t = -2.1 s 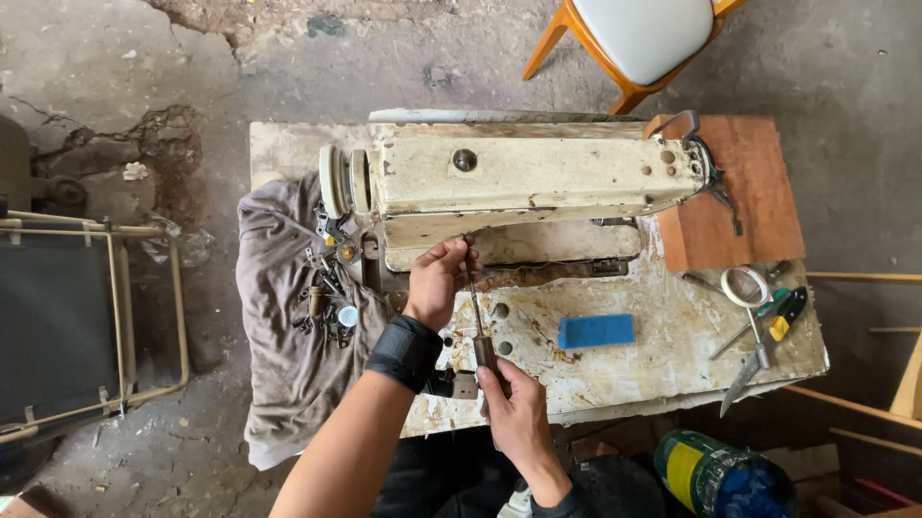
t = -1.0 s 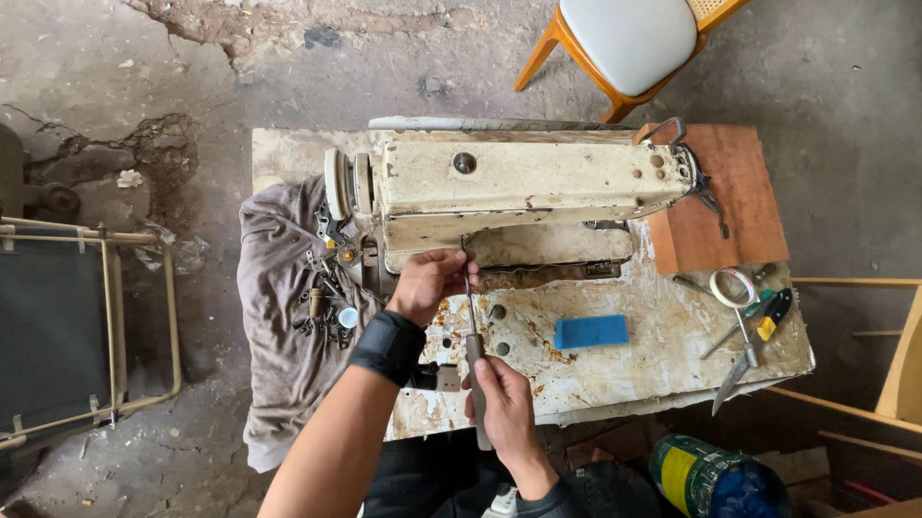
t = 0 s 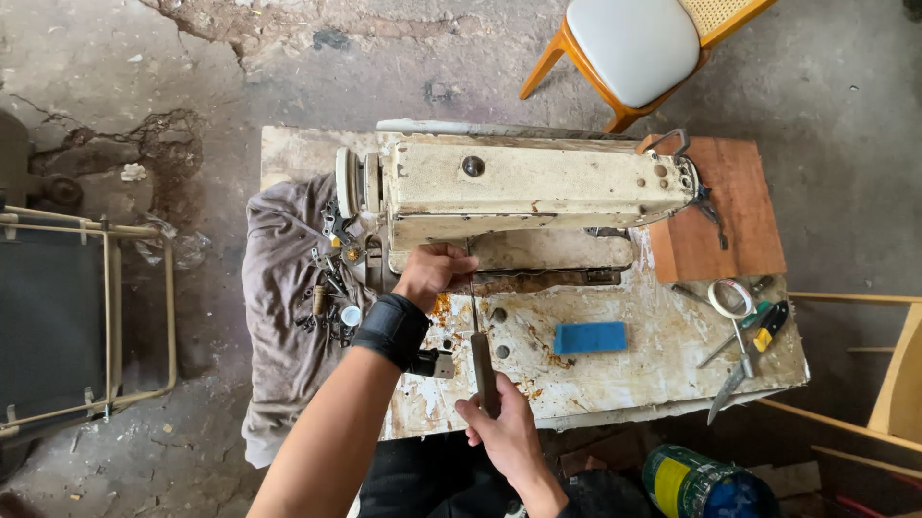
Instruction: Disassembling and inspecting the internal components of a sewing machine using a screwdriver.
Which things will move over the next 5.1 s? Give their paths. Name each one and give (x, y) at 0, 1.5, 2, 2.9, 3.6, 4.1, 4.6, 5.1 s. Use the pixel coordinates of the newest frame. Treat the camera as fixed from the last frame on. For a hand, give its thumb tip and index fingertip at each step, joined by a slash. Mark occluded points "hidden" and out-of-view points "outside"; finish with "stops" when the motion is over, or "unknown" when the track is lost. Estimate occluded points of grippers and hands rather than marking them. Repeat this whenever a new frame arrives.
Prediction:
left hand: (474, 258)/(466, 263) (481, 274)/(477, 281) (482, 281)/(481, 287) (478, 284)/(482, 289) (484, 279)/(484, 290) (486, 285)/(477, 291) (483, 296)/(486, 306) (486, 296)/(487, 305)
right hand: (459, 402)/(468, 389) (461, 384)/(464, 379) (472, 378)/(472, 382) (472, 377)/(471, 382) (472, 366)/(469, 368) (485, 373)/(481, 382) (492, 358)/(468, 380) (497, 354)/(480, 383)

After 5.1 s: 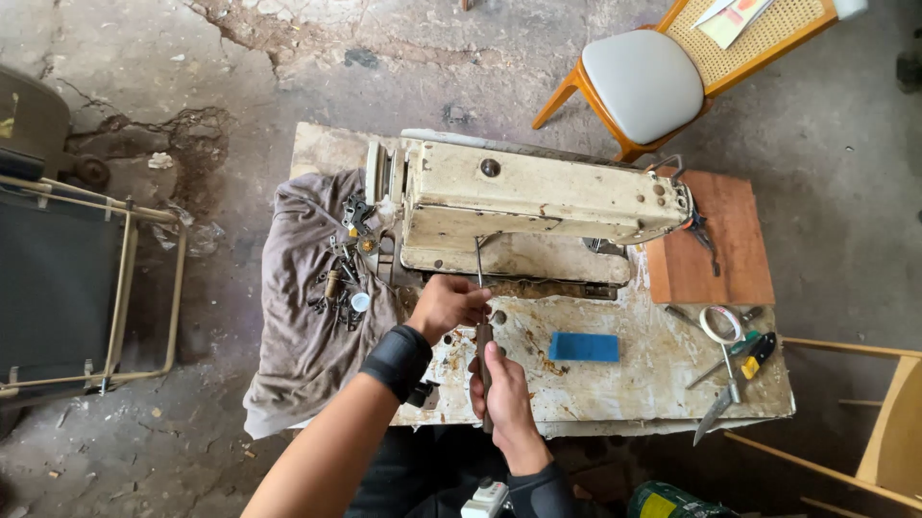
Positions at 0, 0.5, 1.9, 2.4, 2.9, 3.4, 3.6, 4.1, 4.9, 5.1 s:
long screwdriver with brown handle: (483, 329) (478, 353) (499, 386) (499, 383) (497, 385) (504, 389) (500, 388) (497, 386) (488, 428) (476, 467)
gray cloth: (316, 299) (316, 299) (324, 303) (331, 290) (334, 285) (334, 285) (333, 283) (333, 281) (317, 310) (317, 310)
left hand: (488, 291)/(487, 300) (360, 313)/(365, 314) (337, 322)/(332, 304) (330, 278)/(323, 277) (325, 279)/(323, 270) (330, 278)/(325, 276) (322, 273)/(316, 274) (322, 274)/(318, 276) (342, 318)/(347, 321) (371, 347)/(378, 346)
right hand: (493, 344)/(475, 371) (483, 372)/(470, 383) (504, 425)/(503, 433) (506, 421)/(504, 428) (503, 425)/(501, 430) (511, 429)/(507, 431) (507, 428)/(502, 427) (504, 426)/(501, 430) (502, 490)/(507, 454) outside/(496, 493)

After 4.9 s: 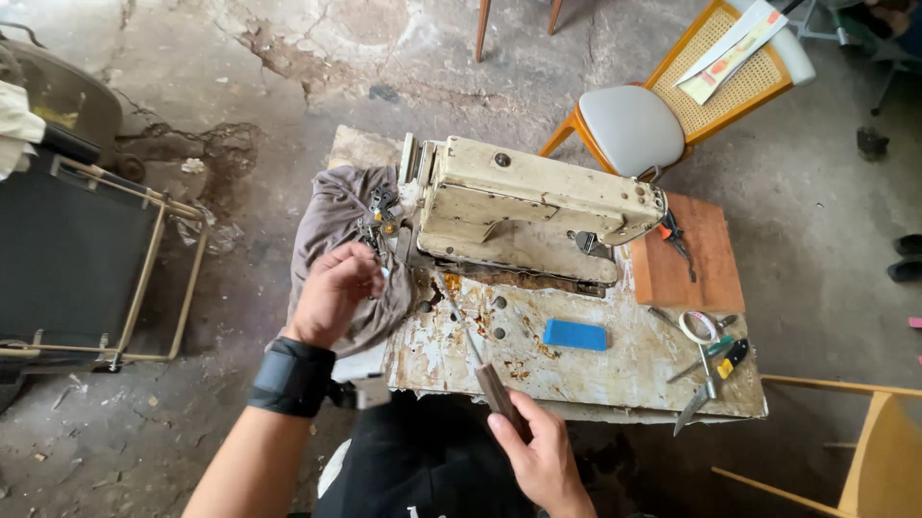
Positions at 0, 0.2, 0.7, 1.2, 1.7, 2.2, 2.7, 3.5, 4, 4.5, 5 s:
long screwdriver with brown handle: (483, 367) (472, 389) (481, 409) (481, 411) (478, 408) (477, 405) (479, 406) (485, 404) (476, 399) (482, 398) (503, 394)
left hand: (366, 261)/(370, 265) (393, 276)/(398, 276) (412, 289)/(423, 293) (410, 292)/(427, 294) (408, 291)/(421, 295) (409, 290)/(421, 292) (410, 291)/(422, 293) (410, 301)/(425, 303) (408, 299)/(422, 300) (404, 302)/(413, 306) (409, 332)/(416, 328)
right hand: (492, 418)/(498, 392) (484, 445)/(488, 413) (492, 462)/(497, 430) (493, 464)/(500, 434) (491, 463)/(497, 432) (488, 461)/(499, 424) (490, 460)/(498, 425) (498, 455)/(503, 425) (491, 451)/(495, 418) (495, 447)/(499, 418) (515, 442)/(522, 416)

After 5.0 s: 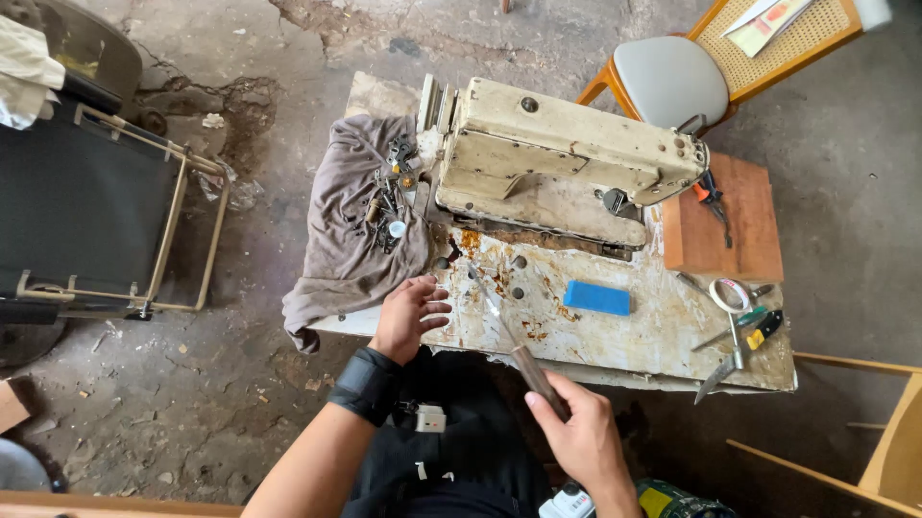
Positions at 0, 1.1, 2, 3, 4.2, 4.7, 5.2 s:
long screwdriver with brown handle: (520, 348) (591, 322) (561, 318) (408, 269) (438, 328) (436, 288) (422, 299)
left hand: (427, 285)/(434, 282) (532, 272)/(533, 264) (447, 265)/(445, 259) (328, 256)/(325, 251) (326, 323)/(326, 297) (331, 307)/(329, 277) (356, 310)/(354, 285)
right hand: (531, 395)/(539, 370) (594, 357)/(605, 342) (570, 357)/(580, 334) (424, 299)/(431, 274) (465, 358)/(466, 329) (450, 322)/(459, 298) (444, 330)/(447, 303)

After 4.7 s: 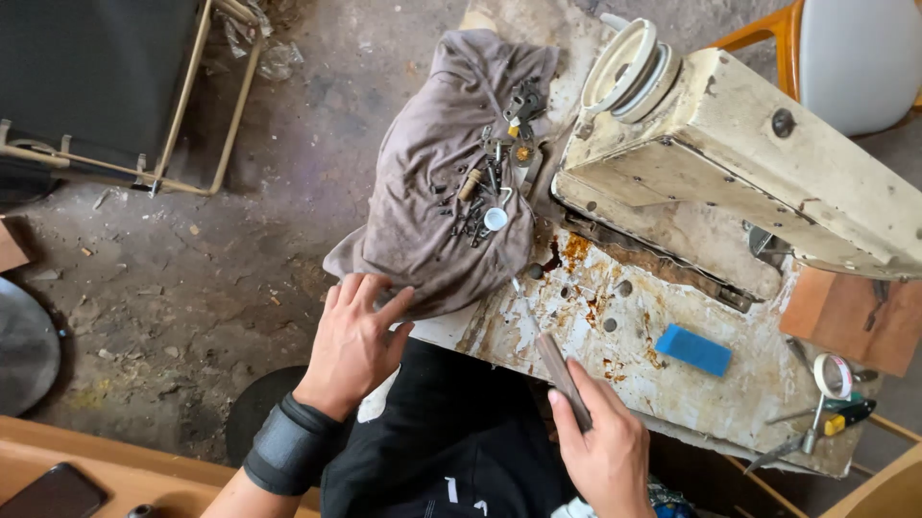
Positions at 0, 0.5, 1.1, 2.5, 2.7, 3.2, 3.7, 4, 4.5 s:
long screwdriver with brown handle: (543, 338) (522, 347) (525, 279) (526, 289) (538, 289) (524, 254) (527, 275) (530, 250) (531, 254)
white bottle cap: (496, 219) (496, 219) (490, 227) (480, 246) stops
left hand: (408, 331)/(413, 292) (435, 333)/(437, 299) (436, 337)/(436, 302) (442, 329)/(436, 297) stops
right hand: (554, 394)/(570, 361) (546, 403)/(555, 364) (537, 333)/(554, 302) (541, 345)/(556, 311) (550, 344)/(565, 312) (532, 308)/(550, 277) (535, 333)/(553, 302) (535, 302)/(554, 274) (536, 308)/(555, 280)

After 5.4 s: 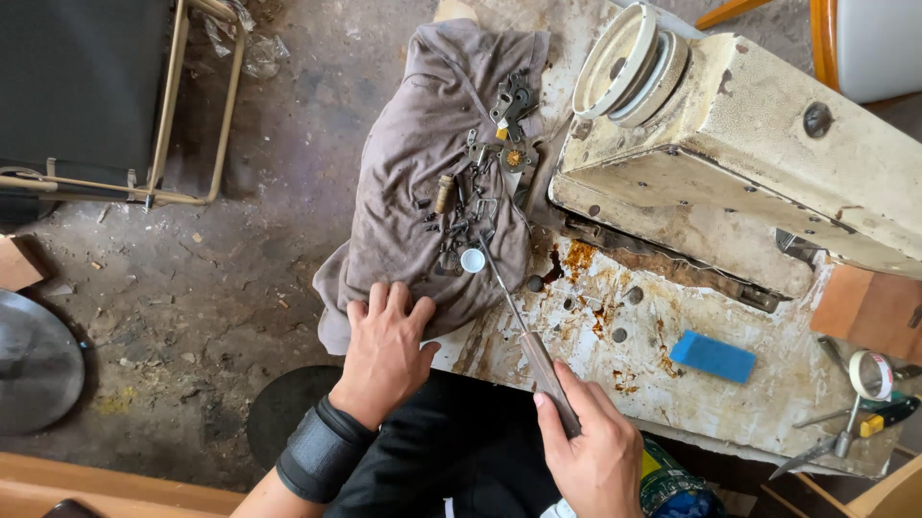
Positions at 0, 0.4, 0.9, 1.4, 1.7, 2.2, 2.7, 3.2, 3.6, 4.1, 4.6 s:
long screwdriver with brown handle: (529, 335) (548, 369) (539, 364) (535, 383) (554, 379) (555, 391) (550, 402) (612, 421) (655, 455) (659, 503) (706, 489)
left hand: (436, 351)/(429, 314) (436, 350)/(429, 316) (437, 349)/(427, 316) (444, 330)/(437, 299) (471, 338)/(465, 313) (465, 331)/(460, 308) (460, 333)/(454, 310) (475, 302)/(476, 301) (437, 294)/(428, 289) (410, 402)/(398, 377) (385, 406)/(373, 376)
right hand: (541, 395)/(559, 360) (564, 432)/(582, 395) (555, 428)/(573, 389) (557, 449)/(572, 408) (570, 442)/(587, 406) (575, 454)/(590, 416) (572, 464)/(584, 422) (625, 484)/(641, 449) (662, 513)/(678, 482) outside outside

